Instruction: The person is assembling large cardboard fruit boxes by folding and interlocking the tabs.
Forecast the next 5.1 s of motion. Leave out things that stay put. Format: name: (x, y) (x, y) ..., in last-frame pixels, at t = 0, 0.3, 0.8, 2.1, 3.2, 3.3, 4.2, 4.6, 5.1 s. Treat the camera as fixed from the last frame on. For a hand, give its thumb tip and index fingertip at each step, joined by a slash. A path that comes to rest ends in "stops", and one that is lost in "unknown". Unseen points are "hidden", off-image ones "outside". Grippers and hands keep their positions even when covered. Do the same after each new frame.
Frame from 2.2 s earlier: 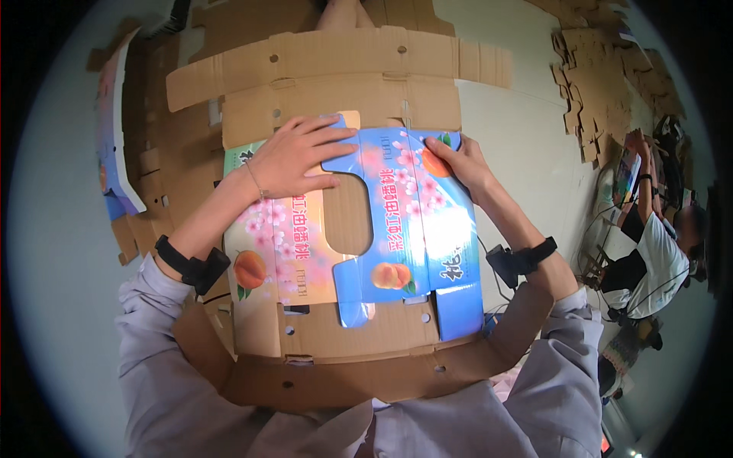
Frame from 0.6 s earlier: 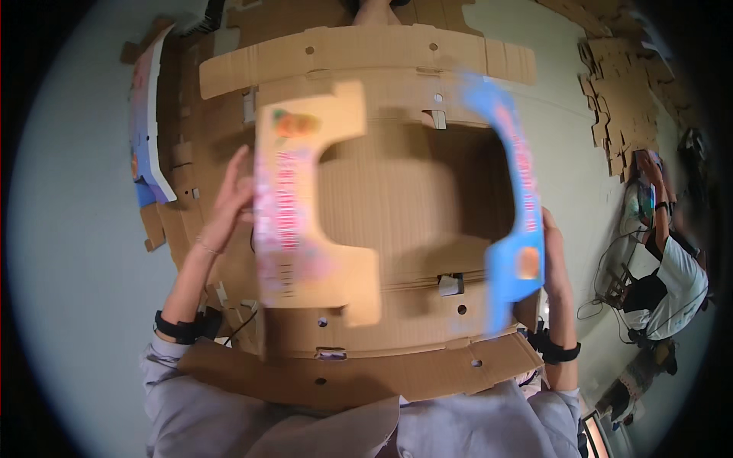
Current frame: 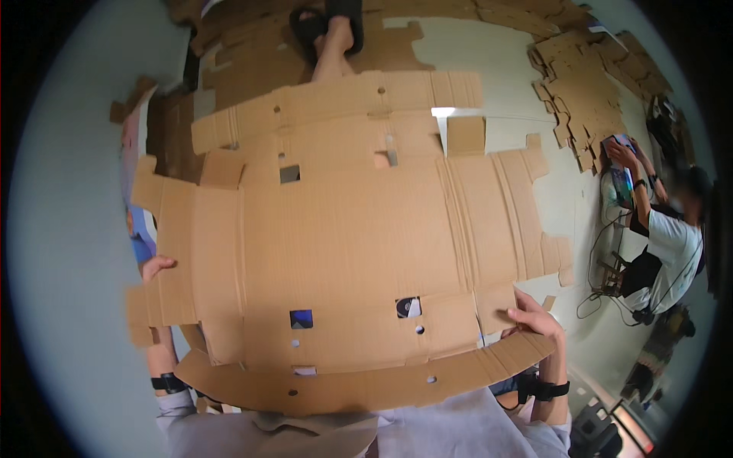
printed cardboard fruit box blank: (347, 235) (383, 189) (566, 113) (516, 146) stops
printed cardboard fruit box blank: (286, 60) (286, 60) (286, 60) (286, 60) (256, 17) outside (94, 195) (52, 112) (267, 105)
left hand: (169, 269)/(169, 254) (186, 183)/(196, 176) (251, 2)/outside (209, 250)/(212, 238) (217, 230)/(238, 220) (204, 202)/(231, 191) (58, 134)/(58, 114) (66, 288)/(58, 259) (264, 286)/(242, 247)
right hand: (507, 311)/(495, 292) (521, 254)/(519, 267) (582, 226)/(571, 222) (432, 232)/(429, 231) (389, 85)/(391, 91) (382, 56)/(384, 62) unknown

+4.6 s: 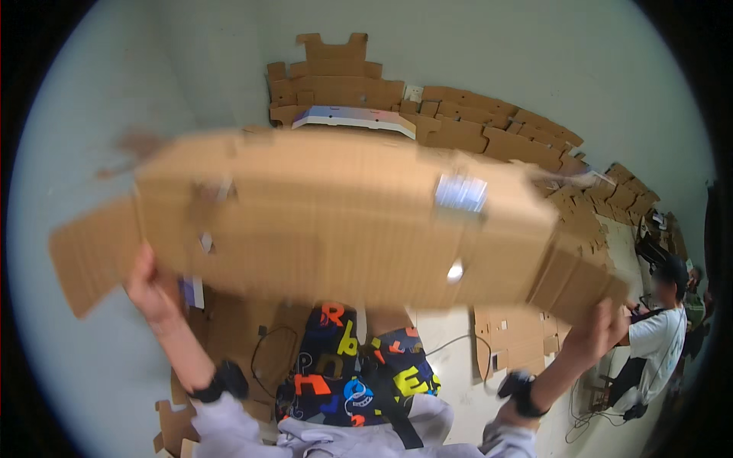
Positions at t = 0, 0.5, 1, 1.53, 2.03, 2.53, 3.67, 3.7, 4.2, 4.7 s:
printed cardboard fruit box blank: (338, 155) (368, 227) (371, 227) (370, 262) (374, 263) (382, 263) (383, 237) (383, 238) (373, 256) (366, 239)
left hand: (143, 247)/(146, 222) (301, 359)/(295, 323) (317, 340)/(330, 322) (337, 333)/(323, 324) (329, 336)/(323, 320) (330, 363)/(325, 317) (342, 305)/(321, 301) (341, 307)/(322, 301) (327, 346)/(336, 322) (350, 303)/(327, 296)
right hand: (596, 301)/(611, 285) (408, 361)/(415, 330) (423, 342)/(425, 320) (403, 325)/(418, 326) (401, 320)/(414, 316) (409, 333)/(414, 323) (403, 305)/(426, 302) (403, 305)/(425, 302) (422, 354)/(421, 324) (398, 297)/(416, 294)

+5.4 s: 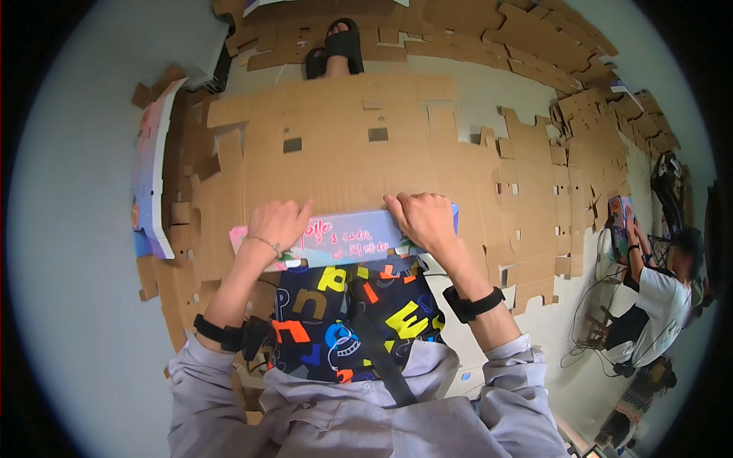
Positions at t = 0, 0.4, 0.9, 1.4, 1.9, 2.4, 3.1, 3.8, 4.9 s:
printed cardboard fruit box blank: (341, 189) (331, 294) (327, 274) (342, 248) (348, 241) (346, 249) (349, 274) (346, 264) (356, 253)
left hand: (307, 205)/(289, 219) (232, 301)/(223, 292) (174, 194)/(189, 204) (265, 130)/(264, 128) (287, 188)/(272, 177) (280, 196)/(279, 163) (315, 248)/(318, 217) (301, 227)/(305, 185) (233, 349)/(244, 342)
right hand: (390, 202)/(406, 211) (422, 321)/(425, 314) (438, 120)/(448, 119) (402, 120)/(409, 106) (397, 177)/(392, 151) (396, 177)/(385, 142) (386, 248)/(388, 212) (412, 190)/(406, 163) (499, 303)/(487, 301)

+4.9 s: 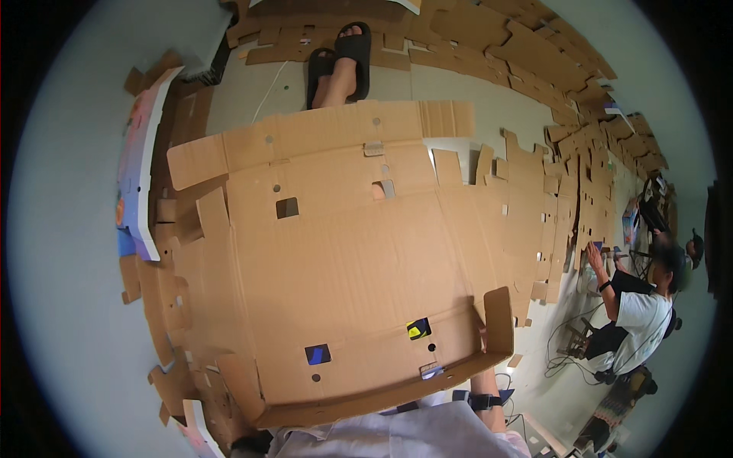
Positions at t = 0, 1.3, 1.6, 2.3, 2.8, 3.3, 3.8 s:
printed cardboard fruit box blank: (349, 263) (344, 231) (341, 227) (334, 218) (328, 212) (329, 211) (334, 215)
left hand: (220, 357)/(230, 350) (194, 291)/(195, 282) (173, 293)/(181, 286) (187, 267)/(188, 254) (204, 271)/(200, 244) (211, 256)/(208, 243) (197, 257)/(198, 242)
right hand: (488, 316)/(476, 313) (506, 264)/(498, 254) (496, 256)/(492, 268) (487, 262)/(489, 249) (480, 252)/(483, 239) (479, 259)/(481, 247) (514, 278)/(487, 245)

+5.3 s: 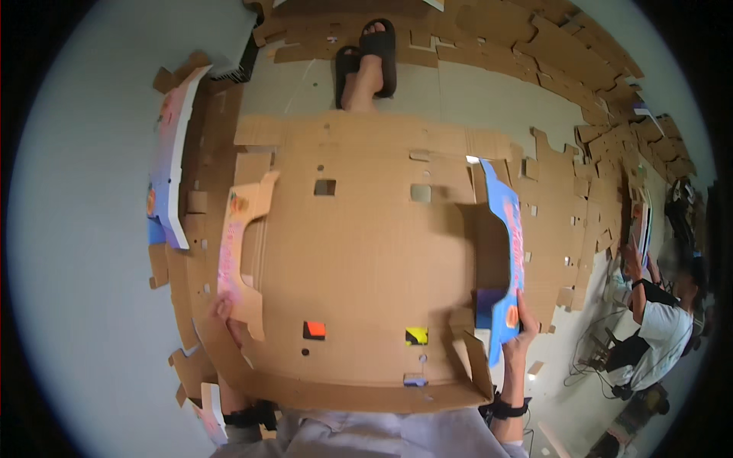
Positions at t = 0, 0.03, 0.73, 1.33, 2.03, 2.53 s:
printed cardboard fruit box blank: (369, 258) (370, 257) (369, 254) (367, 249) (364, 247) (362, 242)
left hand: (221, 306)/(227, 298) (221, 302)/(226, 294) (222, 302)/(216, 280) (235, 293)/(229, 278) (220, 282)/(222, 271) (212, 265)/(216, 256)
right hand: (503, 312)/(519, 291) (501, 313)/(518, 288) (494, 326)/(502, 285) (516, 298)/(516, 275) (509, 325)/(519, 279) (492, 325)/(509, 279)

